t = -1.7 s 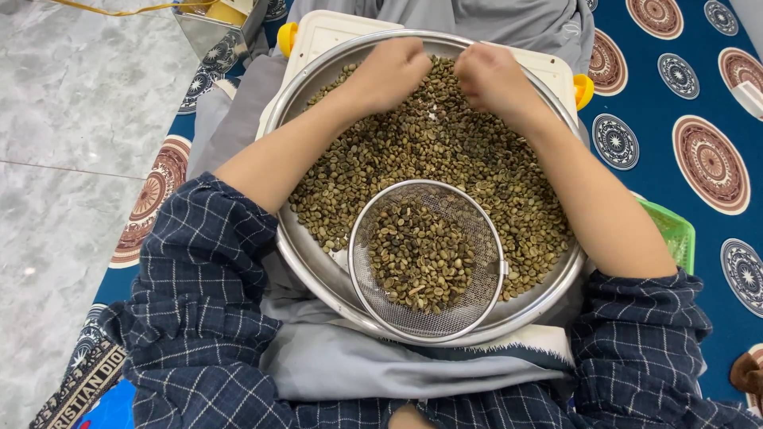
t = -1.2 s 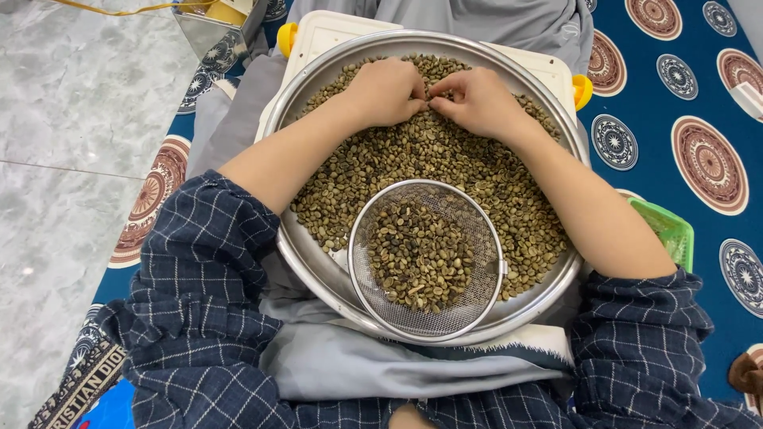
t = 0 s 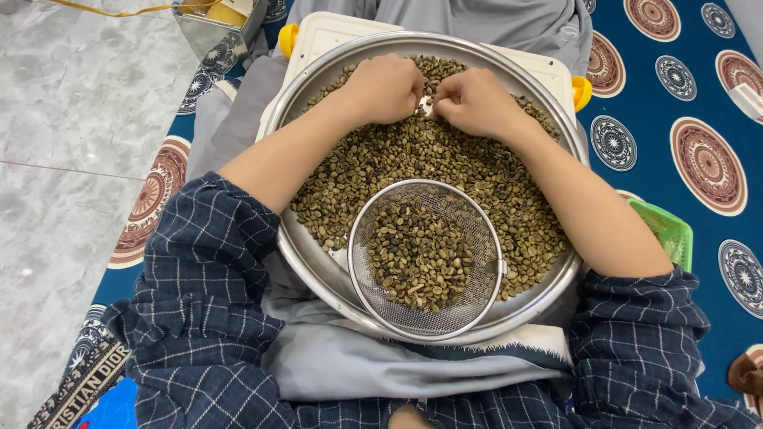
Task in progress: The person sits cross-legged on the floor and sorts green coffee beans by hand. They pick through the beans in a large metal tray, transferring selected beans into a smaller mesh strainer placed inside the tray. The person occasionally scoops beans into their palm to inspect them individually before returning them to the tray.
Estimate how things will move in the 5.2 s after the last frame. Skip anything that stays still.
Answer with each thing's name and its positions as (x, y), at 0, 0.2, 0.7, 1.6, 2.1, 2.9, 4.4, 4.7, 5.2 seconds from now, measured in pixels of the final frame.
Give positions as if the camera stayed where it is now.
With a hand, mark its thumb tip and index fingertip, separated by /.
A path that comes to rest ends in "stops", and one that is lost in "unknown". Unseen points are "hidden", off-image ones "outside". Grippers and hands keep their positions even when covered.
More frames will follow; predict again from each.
left hand: (401, 94)/(408, 102) (402, 86)/(413, 89) (396, 96)/(408, 93) (406, 89)/(403, 87) (401, 43)/(408, 53) (405, 62)/(407, 77) (397, 72)/(400, 78) (409, 78)/(411, 82) (411, 80)/(406, 79)
right hand: (444, 107)/(439, 114) (442, 96)/(431, 91) (438, 101)/(441, 99) (437, 96)/(448, 95) (483, 60)/(475, 59) (431, 86)/(442, 90) (432, 93)/(443, 92) (449, 78)/(450, 79) (447, 95)/(449, 90)

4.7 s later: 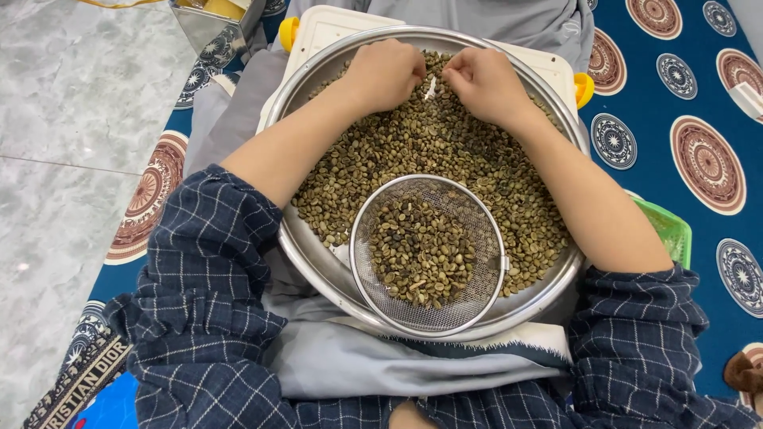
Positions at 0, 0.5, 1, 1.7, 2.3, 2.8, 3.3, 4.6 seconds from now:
left hand: (410, 76)/(413, 79) (412, 78)/(407, 77) (418, 52)/(423, 71) (402, 85)/(407, 88) (412, 86)/(407, 80) (428, 66)/(430, 84) (431, 87)/(420, 91) (428, 37)/(418, 74)
right hand: (450, 76)/(451, 77) (448, 93)/(450, 88) (474, 51)/(469, 74) (455, 85)/(447, 82) (457, 91)/(462, 94) (489, 67)/(474, 68) (446, 90)/(455, 92) (455, 90)/(453, 89)

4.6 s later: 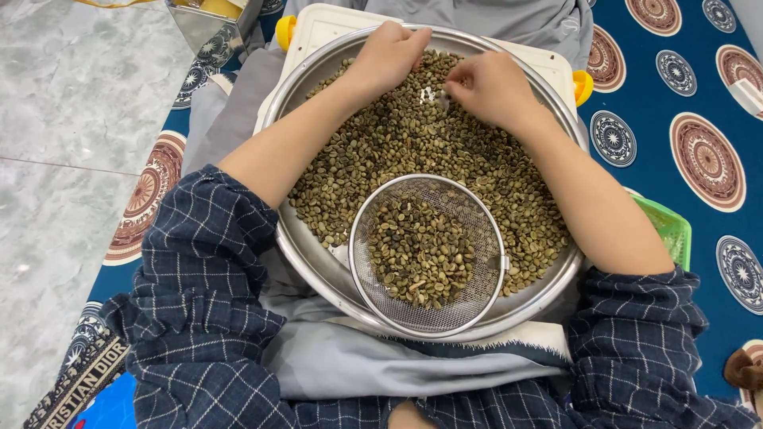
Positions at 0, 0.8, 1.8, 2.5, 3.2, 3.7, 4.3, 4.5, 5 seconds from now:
left hand: (426, 34)/(415, 71) (417, 93)/(409, 96) (415, 88)/(414, 88) (444, 44)/(439, 80) (429, 52)/(421, 66) (408, 59)/(391, 71) (377, 108)/(381, 109) (376, 104)/(382, 106) (383, 59)/(384, 64)
right hand: (452, 87)/(451, 86) (462, 100)/(455, 97) (458, 92)/(471, 97) (434, 73)/(433, 74) (460, 64)/(460, 74) (415, 102)/(410, 92) (404, 126)/(401, 121) (413, 121)/(412, 117) (484, 58)/(476, 61)

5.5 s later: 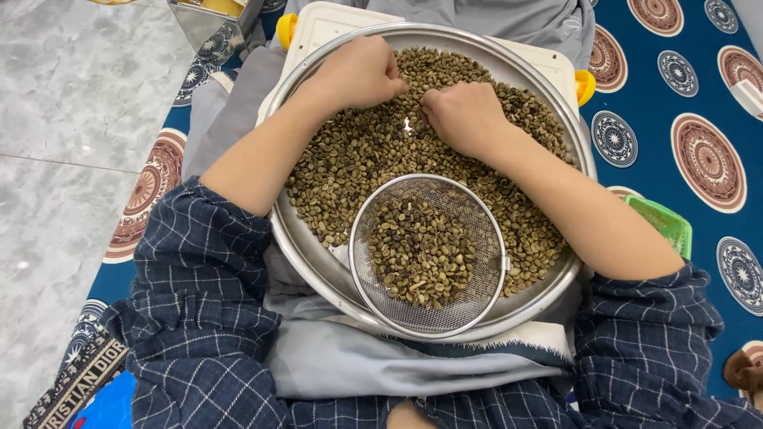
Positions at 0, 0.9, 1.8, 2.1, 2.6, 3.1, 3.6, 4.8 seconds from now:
left hand: (396, 88)/(383, 90) (405, 73)/(402, 77) (392, 61)/(412, 61) (395, 70)/(415, 75) (400, 69)/(413, 80) (404, 90)/(408, 89) (408, 91)/(399, 92) (391, 79)/(400, 77)
right hand: (426, 106)/(443, 109) (428, 97)/(427, 102) (416, 111)/(422, 109) (457, 90)/(450, 87) (429, 102)/(428, 97) (453, 87)/(449, 87) (425, 100)/(430, 94) (433, 86)/(426, 89)

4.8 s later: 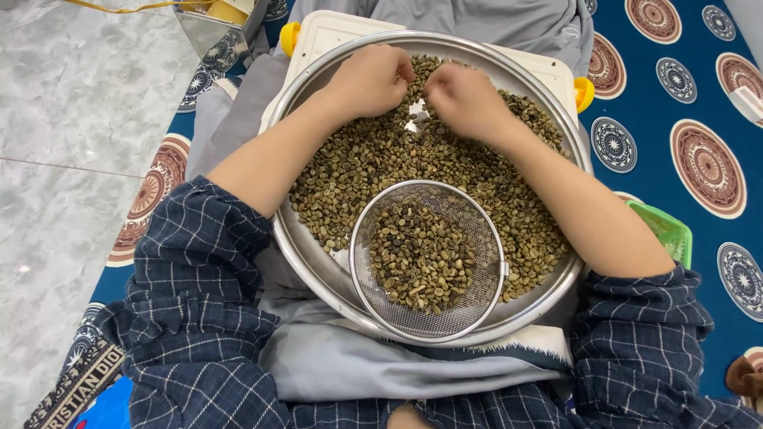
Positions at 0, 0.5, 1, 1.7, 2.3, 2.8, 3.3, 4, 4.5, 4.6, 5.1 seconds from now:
left hand: (394, 84)/(402, 83) (420, 102)/(408, 104) (421, 52)/(418, 68) (416, 105)/(418, 106) (418, 53)/(418, 60) (430, 78)/(422, 89) (425, 90)/(419, 92) (429, 127)/(427, 126) (421, 61)/(400, 78) (425, 60)/(406, 86) (430, 86)/(411, 114)
right hand: (435, 91)/(428, 95) (452, 63)/(448, 74) (428, 104)/(424, 104) (436, 114)/(441, 107) (477, 58)/(477, 74) (439, 107)/(438, 104) (451, 81)/(452, 82) (447, 116)/(452, 124) (459, 108)/(453, 100) (449, 113)/(451, 104) (434, 111)/(448, 104)

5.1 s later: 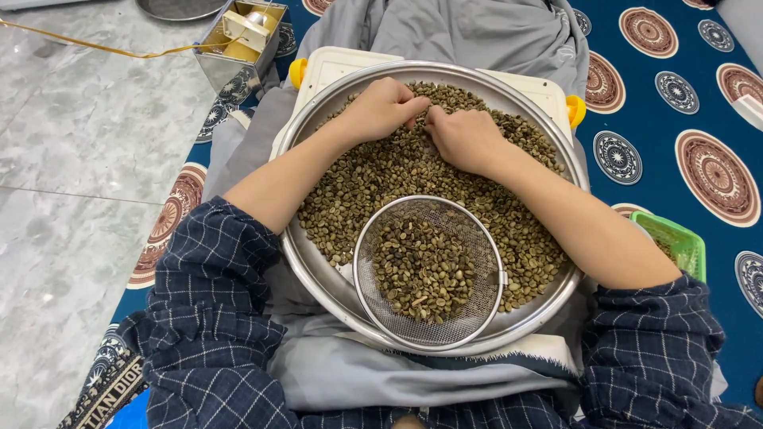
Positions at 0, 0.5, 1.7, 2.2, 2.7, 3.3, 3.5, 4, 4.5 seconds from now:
left hand: (424, 103)/(407, 131) (415, 123)/(416, 124) (419, 123)/(415, 123) (417, 118)/(421, 114) (423, 123)/(420, 116) (417, 122)/(411, 122) (416, 115)/(412, 113) (398, 72)/(401, 84) (417, 123)/(423, 124)
right hand: (430, 126)/(443, 120) (435, 134)/(433, 131) (441, 115)/(440, 123) (435, 126)/(439, 125) (474, 69)/(472, 77) (438, 111)/(441, 119) (439, 121)/(437, 119) (455, 93)/(449, 102) (442, 128)/(440, 129)

